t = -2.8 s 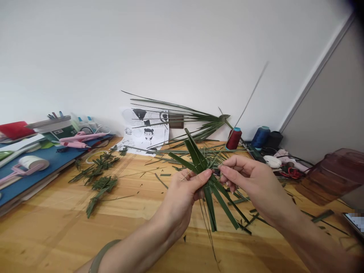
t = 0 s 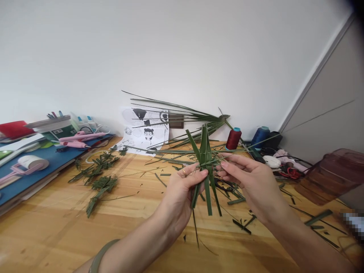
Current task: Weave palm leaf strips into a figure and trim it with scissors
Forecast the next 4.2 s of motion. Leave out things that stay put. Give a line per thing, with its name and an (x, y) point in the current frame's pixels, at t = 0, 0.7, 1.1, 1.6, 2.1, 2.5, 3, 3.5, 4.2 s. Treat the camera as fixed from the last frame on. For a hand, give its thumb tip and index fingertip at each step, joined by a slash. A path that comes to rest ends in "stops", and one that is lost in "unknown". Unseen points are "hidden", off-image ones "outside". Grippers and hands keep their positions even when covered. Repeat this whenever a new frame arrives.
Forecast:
left hand: (209, 171)/(209, 163) (202, 160)/(201, 170) (205, 163)/(208, 173) (209, 167)/(210, 175) (211, 169)/(208, 170) (216, 176)/(214, 176) (215, 177)/(212, 176) (210, 167)/(209, 172) (215, 171)/(205, 179)
right hand: (221, 162)/(220, 155) (222, 162)/(225, 164) (216, 173)/(219, 175) (215, 172)/(212, 170) (222, 165)/(225, 171) (219, 166)/(218, 168) (232, 154)/(228, 157) (220, 171)/(218, 172) (222, 174)/(224, 180)

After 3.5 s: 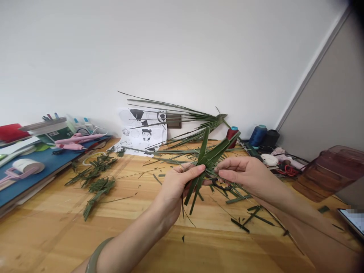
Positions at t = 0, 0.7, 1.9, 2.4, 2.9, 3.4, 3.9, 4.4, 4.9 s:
woven green palm leaf figure: (205, 167) (206, 170) (227, 176) (225, 158) (203, 173) (199, 180) (196, 179) (196, 177) (183, 165)
left hand: (207, 167)/(206, 172) (211, 171)/(202, 178) (180, 152)/(180, 149) (202, 166)/(209, 173) (199, 164)/(198, 162) (204, 170)/(201, 168) (198, 167)/(197, 166) (198, 164)/(196, 163) (183, 155)/(182, 153)
right hand: (217, 171)/(214, 172) (218, 173)/(220, 180) (225, 160)/(231, 164) (240, 149)/(241, 152) (233, 157)/(231, 155) (211, 157)/(207, 163) (222, 184)/(219, 182) (226, 187)/(220, 182) (227, 182)/(222, 180)

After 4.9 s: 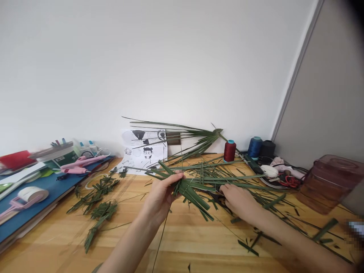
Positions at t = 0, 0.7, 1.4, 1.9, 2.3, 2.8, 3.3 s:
woven green palm leaf figure: (183, 185) (187, 191) (193, 196) (190, 192) (192, 193) (192, 197) (193, 200)
black-handled scissors: (213, 190) (210, 192) (224, 196) (209, 207) (208, 209) (208, 211) (204, 215)
left hand: (183, 175)/(182, 173) (186, 178)/(187, 176) (193, 180)/(193, 180) (189, 177)/(190, 177) (191, 179)/(192, 178) (195, 182)/(194, 180) (196, 185)/(196, 181)
right hand: (229, 198)/(224, 197) (226, 201)/(222, 199) (229, 213)/(229, 216) (222, 239)/(224, 237) unknown

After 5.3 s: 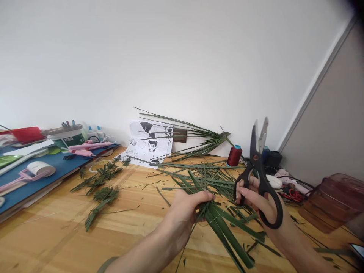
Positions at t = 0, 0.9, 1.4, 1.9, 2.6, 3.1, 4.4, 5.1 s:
woven green palm leaf figure: (209, 209) (213, 218) (207, 198) (200, 190) (202, 196) (204, 194) (210, 200) (213, 205)
black-handled scissors: (257, 168) (271, 153) (263, 161) (235, 205) (233, 203) (237, 198) (236, 218) (232, 224)
left hand: (213, 193)/(211, 194) (226, 208)/(221, 204) (212, 189)/(211, 184) (204, 179)/(204, 176) (207, 185)/(205, 182) (207, 185)/(206, 180) (214, 191)/(211, 187) (216, 191)/(215, 194)
right hand: (240, 187)/(239, 192) (245, 174)/(251, 175) (251, 175)/(260, 180) (241, 225)/(250, 229) (237, 228)/(242, 225) (234, 219)/(241, 219) (231, 196)/(229, 201) (213, 208)/(212, 207)

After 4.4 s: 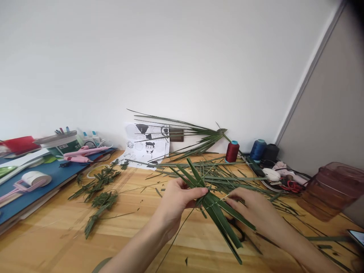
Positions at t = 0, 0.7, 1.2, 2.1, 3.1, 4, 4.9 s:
woven green palm leaf figure: (206, 198) (211, 203) (207, 199) (216, 202) (215, 213) (204, 199) (205, 196)
black-handled scissors: (234, 214) (223, 214) stops
left hand: (211, 189)/(207, 185) (213, 189)/(212, 192) (210, 184)/(203, 195) (209, 186)/(202, 192) (207, 200)/(223, 193) (197, 186)/(206, 178) (202, 185)/(207, 181)
right hand: (229, 192)/(228, 198) (211, 205)/(210, 204) (210, 205)/(212, 209) (214, 202)/(208, 202) (212, 213)/(212, 220) (211, 219)/(208, 221) (213, 216)/(210, 226)

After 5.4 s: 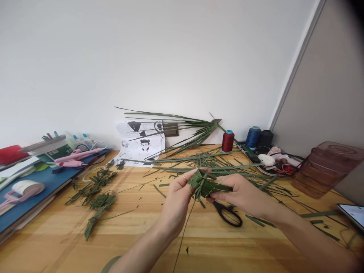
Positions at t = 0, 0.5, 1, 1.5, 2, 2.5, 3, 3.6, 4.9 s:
woven green palm leaf figure: (202, 184) (205, 183) (209, 181) (207, 177) (202, 172) (200, 172) (208, 178) (205, 187) (189, 171)
black-handled scissors: (218, 206) (218, 206) (218, 206) (218, 206) (218, 206) (218, 206) (218, 206) (218, 206) (221, 197)
left hand: (202, 177)/(207, 167) (201, 178)/(206, 166) (194, 189)/(203, 166) (203, 185)/(200, 186) (206, 179)/(203, 180) (205, 179)/(199, 181) (206, 180)/(205, 180) (213, 190)/(204, 171) (185, 166)/(189, 169)
right hand: (211, 193)/(209, 201) (217, 195)/(219, 206) (227, 187)/(230, 195) (246, 154)/(224, 165) (210, 179)/(209, 182) (214, 175)/(210, 180) (215, 170)/(216, 178) (213, 177)/(211, 188) (237, 205)/(231, 195)

